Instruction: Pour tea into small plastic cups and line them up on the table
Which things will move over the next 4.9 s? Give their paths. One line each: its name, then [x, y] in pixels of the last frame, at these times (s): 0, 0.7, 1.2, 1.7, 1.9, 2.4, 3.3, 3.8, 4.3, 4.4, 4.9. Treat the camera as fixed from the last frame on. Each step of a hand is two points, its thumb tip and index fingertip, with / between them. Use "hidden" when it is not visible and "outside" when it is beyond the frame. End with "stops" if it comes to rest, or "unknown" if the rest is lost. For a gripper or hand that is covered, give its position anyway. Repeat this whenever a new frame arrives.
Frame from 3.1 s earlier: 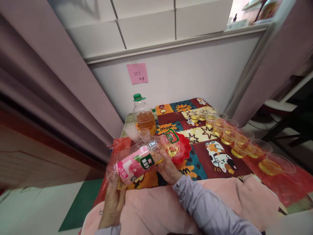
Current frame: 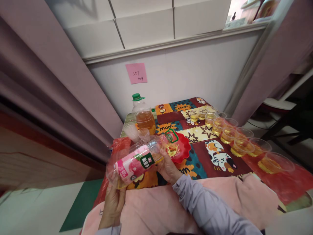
clear bottle with pink label: [138, 161] [138, 161] [138, 161] [140, 161] [138, 160] [140, 153] stops
small clear plastic cup: [172, 144] [172, 144] [172, 144] [172, 144] [172, 144] [172, 144] [170, 142] [171, 134] [197, 118] stops
right hand: [159, 148]/[151, 147] [159, 148]/[151, 147] [159, 148]/[150, 147] [154, 154]/[158, 142] [152, 157]/[158, 142] [141, 166]/[147, 142] [170, 144]/[170, 135] [170, 135]/[171, 124] [195, 120]/[196, 112] [196, 120]/[197, 113] [197, 121]/[199, 113]

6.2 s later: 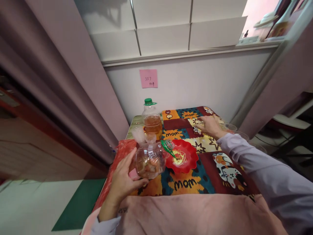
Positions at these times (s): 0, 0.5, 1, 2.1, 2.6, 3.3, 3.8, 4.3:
clear bottle with pink label: [149, 161] [147, 161] [147, 162] [147, 160] [149, 160] [155, 162] [146, 165] [147, 166]
small clear plastic cup: [151, 138] [150, 139] hidden [179, 149] [179, 152] stops
left hand: [147, 177]/[136, 150] [146, 181]/[133, 151] [146, 183]/[133, 152] [146, 177]/[133, 148] [148, 176]/[136, 148] [152, 182]/[137, 148] [129, 170]/[129, 164] [126, 170]/[127, 161]
right hand: [194, 125]/[196, 122] [153, 143]/[150, 141] unknown

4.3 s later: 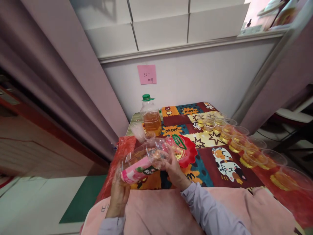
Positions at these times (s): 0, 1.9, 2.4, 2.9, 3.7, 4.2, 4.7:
right hand: [160, 163]/[164, 143] [162, 155]/[159, 146] [162, 154]/[159, 146] stops

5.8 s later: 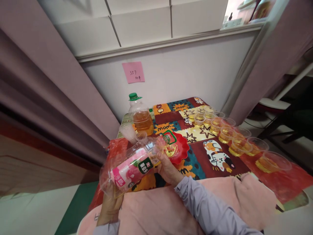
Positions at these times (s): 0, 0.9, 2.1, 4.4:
left hand: [113, 178]/[116, 167] [114, 178]/[116, 166] [113, 179]/[117, 166] [130, 180]/[116, 155]
right hand: [155, 152]/[150, 148] [156, 152]/[150, 149] [157, 152]/[150, 150] [146, 172]/[149, 145]

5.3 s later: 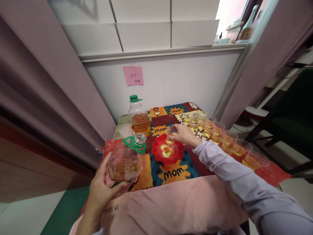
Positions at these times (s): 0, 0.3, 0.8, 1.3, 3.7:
small clear plastic cup: [170, 136] [195, 126] [199, 131] stops
right hand: [169, 137]/[172, 132] [192, 129]/[195, 124] [196, 132]/[199, 127] [194, 130]/[201, 126] [169, 146]/[167, 148]

